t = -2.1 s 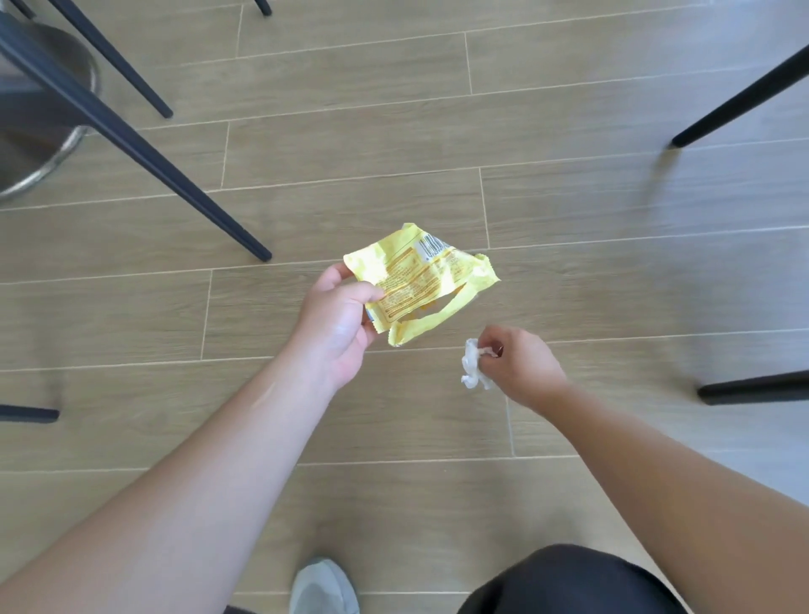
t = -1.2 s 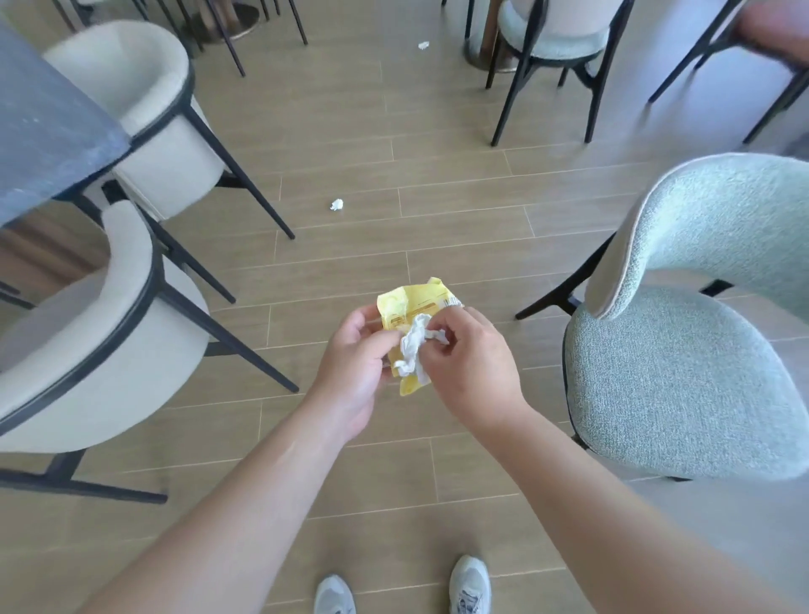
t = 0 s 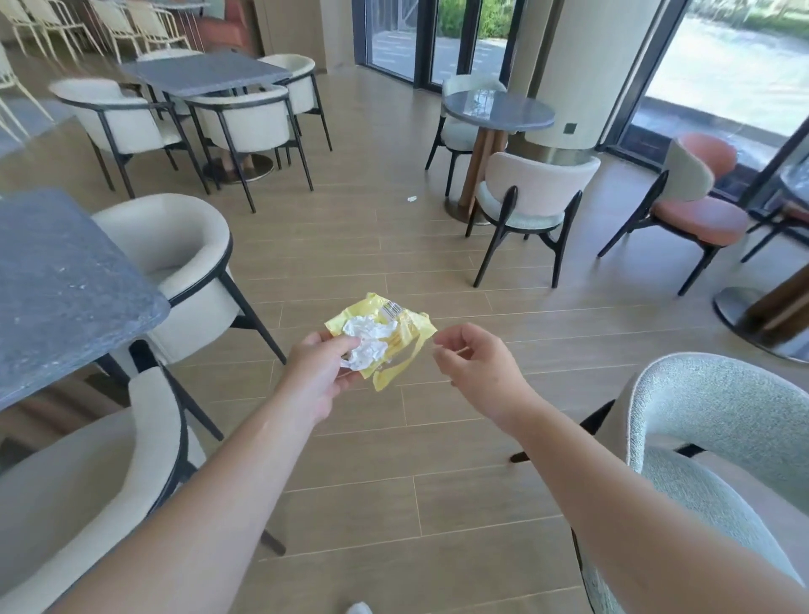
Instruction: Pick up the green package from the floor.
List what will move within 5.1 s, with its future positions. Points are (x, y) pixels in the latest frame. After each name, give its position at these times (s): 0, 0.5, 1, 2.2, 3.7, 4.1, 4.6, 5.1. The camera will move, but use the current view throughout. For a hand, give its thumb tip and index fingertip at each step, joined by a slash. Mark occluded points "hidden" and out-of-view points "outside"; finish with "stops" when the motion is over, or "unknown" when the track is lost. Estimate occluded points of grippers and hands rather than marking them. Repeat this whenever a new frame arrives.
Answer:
yellow snack wrapper: (386, 337) (301, 266) (294, 230) (285, 161) (314, 287) (314, 285) (317, 260) (322, 188)
crumpled white tissue: (365, 342) (286, 274) (282, 236) (277, 165) (309, 290) (310, 288) (311, 264) (315, 191)
crumpled white tissue: (335, 335) (335, 335) (335, 335) (335, 335) (333, 335) (333, 342) (333, 300) (347, 213)
left hand: (356, 343)/(351, 334) (277, 276)/(271, 270) (275, 235)/(268, 228) (272, 164)/(269, 161) (308, 291)/(306, 289) (308, 289)/(306, 286) (310, 264)/(308, 261) (312, 191)/(310, 189)
right hand: (439, 352)/(435, 347) (377, 288)/(373, 285) (358, 245)/(355, 244) (314, 169)/(312, 168) (335, 329)/(333, 328) (337, 335)/(334, 337) (336, 294)/(333, 294) (350, 207)/(346, 204)

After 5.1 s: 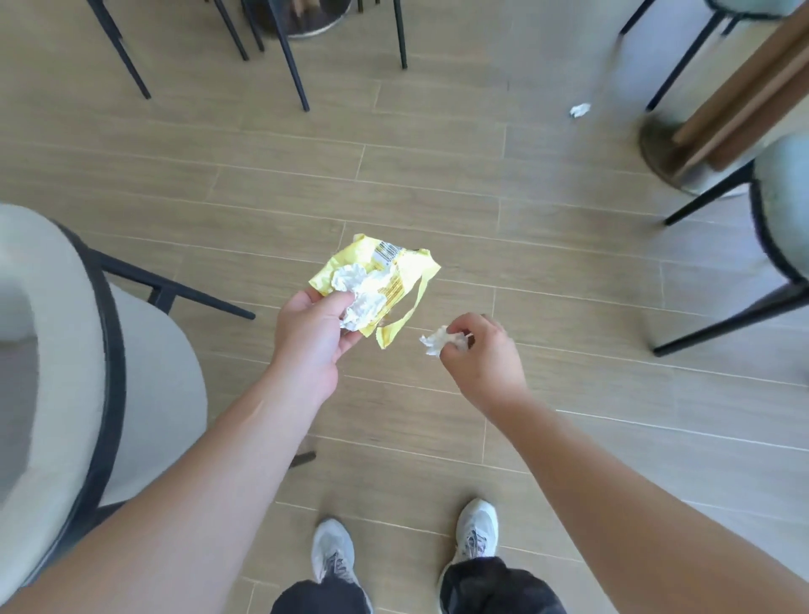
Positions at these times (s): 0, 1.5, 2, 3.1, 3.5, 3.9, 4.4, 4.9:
yellow snack wrapper: (382, 281) outside outside outside outside outside outside outside
crumpled white tissue: (358, 294) outside outside outside outside outside outside outside
crumpled white tissue: (442, 341) outside outside outside outside outside outside outside
left hand: (348, 295)/(341, 286) outside outside outside outside outside outside outside
right hand: (455, 345)/(446, 335) outside outside outside outside outside outside outside

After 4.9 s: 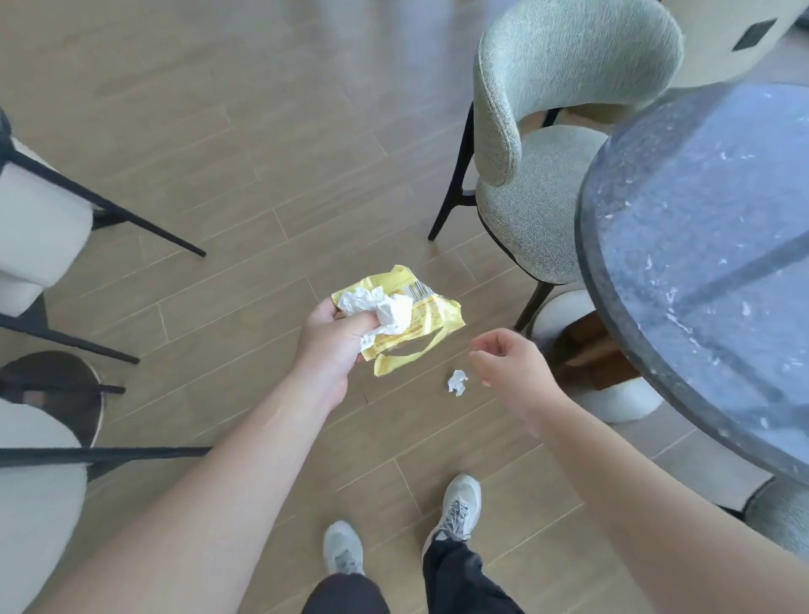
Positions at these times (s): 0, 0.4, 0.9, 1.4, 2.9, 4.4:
yellow snack wrapper: (402, 317) (415, 316) (408, 335) (401, 339) (129, 143) outside
crumpled white tissue: (362, 305) (391, 308) (394, 328) (386, 333) hidden hidden
crumpled white tissue: (394, 313) (411, 315) (407, 332) (399, 337) hidden hidden
crumpled white tissue: (458, 382) (458, 382) (456, 380) hidden (193, 122) hidden
left hand: (389, 319)/(372, 298) (407, 318)/(399, 306) (406, 335)/(399, 326) (397, 340)/(392, 332) (102, 95)/(134, 92) outside
right hand: (478, 358)/(471, 350) (465, 363)/(462, 358) (454, 382)/(456, 373) (454, 384)/(454, 379) (138, 105)/(123, 89) outside

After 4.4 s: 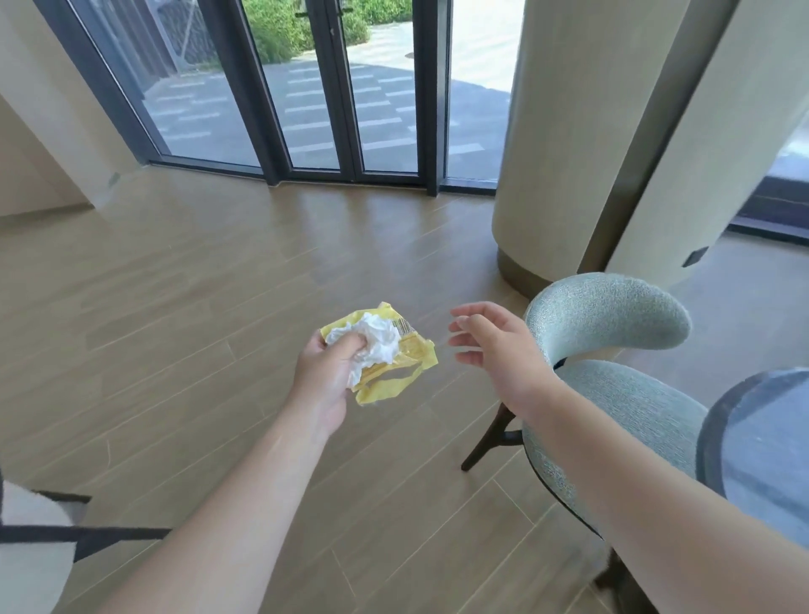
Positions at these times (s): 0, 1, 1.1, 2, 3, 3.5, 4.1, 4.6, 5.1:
yellow snack wrapper: (384, 351) (357, 191) (364, 184) (554, 153) (651, 111) (723, 107) outside outside outside
left hand: (368, 345)/(357, 330) (349, 182)/(346, 173) (356, 177)/(354, 167) (552, 138)/(559, 136) (655, 95)/(663, 106) (727, 96)/(737, 99) outside outside outside
right hand: (462, 322)/(450, 318) (400, 187)/(395, 182) (405, 183)/(401, 178) (583, 157)/(582, 153) (658, 122)/(660, 114) (728, 117)/(731, 110) outside outside outside

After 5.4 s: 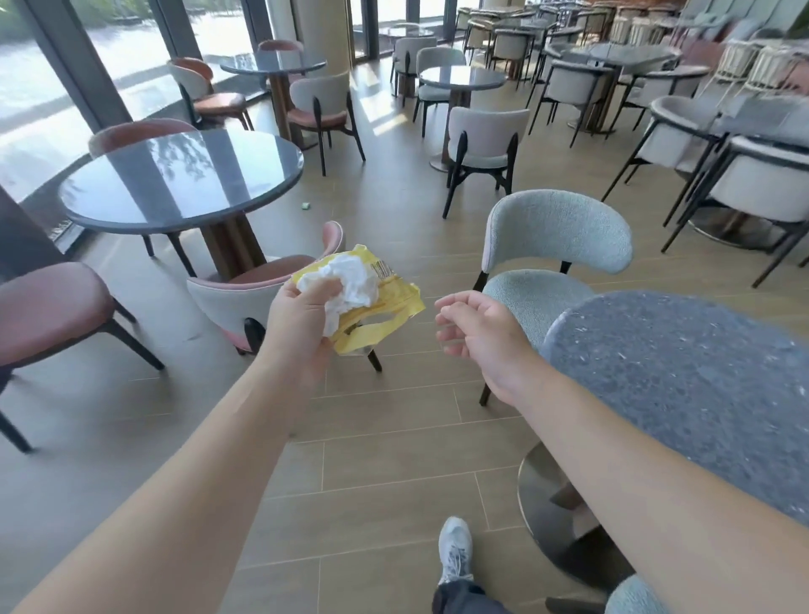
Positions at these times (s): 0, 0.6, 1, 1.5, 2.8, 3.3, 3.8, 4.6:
yellow snack wrapper: (367, 300) (419, 195) (418, 165) (399, 126) (404, 71) (384, 72) (351, 62) (326, 64)
left hand: (340, 290)/(342, 271) (408, 182)/(402, 179) (403, 156)/(402, 148) (388, 119)/(388, 112) (396, 66)/(395, 62) (378, 67)/(376, 66) (345, 58)/(344, 55) (320, 61)/(319, 59)
right hand: (445, 312)/(435, 308) (484, 163)/(477, 162) (473, 139)/(468, 138) (434, 107)/(430, 107) (430, 58)/(427, 58) (405, 57)/(402, 56) (370, 46)/(368, 45) (340, 51)/(338, 49)

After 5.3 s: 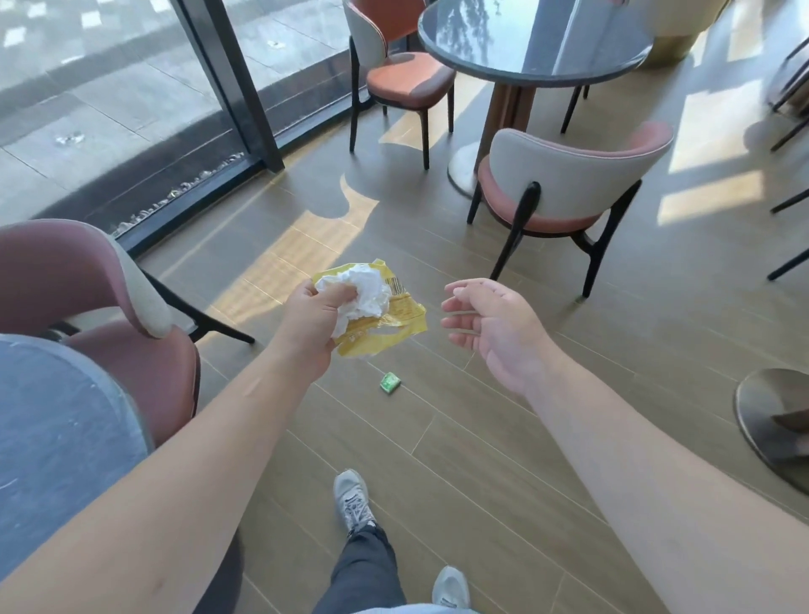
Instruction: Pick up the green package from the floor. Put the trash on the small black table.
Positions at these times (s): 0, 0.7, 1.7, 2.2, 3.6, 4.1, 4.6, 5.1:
yellow snack wrapper: (375, 309) (325, 238) (369, 352) (367, 352) (411, 155) (489, 109) (621, 98) (634, 84)
small green package: (389, 382) (389, 382) (388, 382) (386, 382) (477, 145) (568, 79) (709, 60) (670, 57)
left hand: (356, 293)/(351, 282) (313, 228)/(311, 224) (363, 350)/(359, 346) (361, 350)/(358, 346) (389, 150)/(386, 150) (472, 90)/(467, 81) (614, 72)/(612, 60) (652, 32)/(660, 45)
right hand: (458, 294)/(447, 291) (370, 234)/(363, 232) (387, 379)/(392, 375) (388, 383)/(390, 376) (482, 139)/(490, 128) (578, 70)/(583, 63) (723, 51)/(734, 46) (676, 44)/(681, 51)

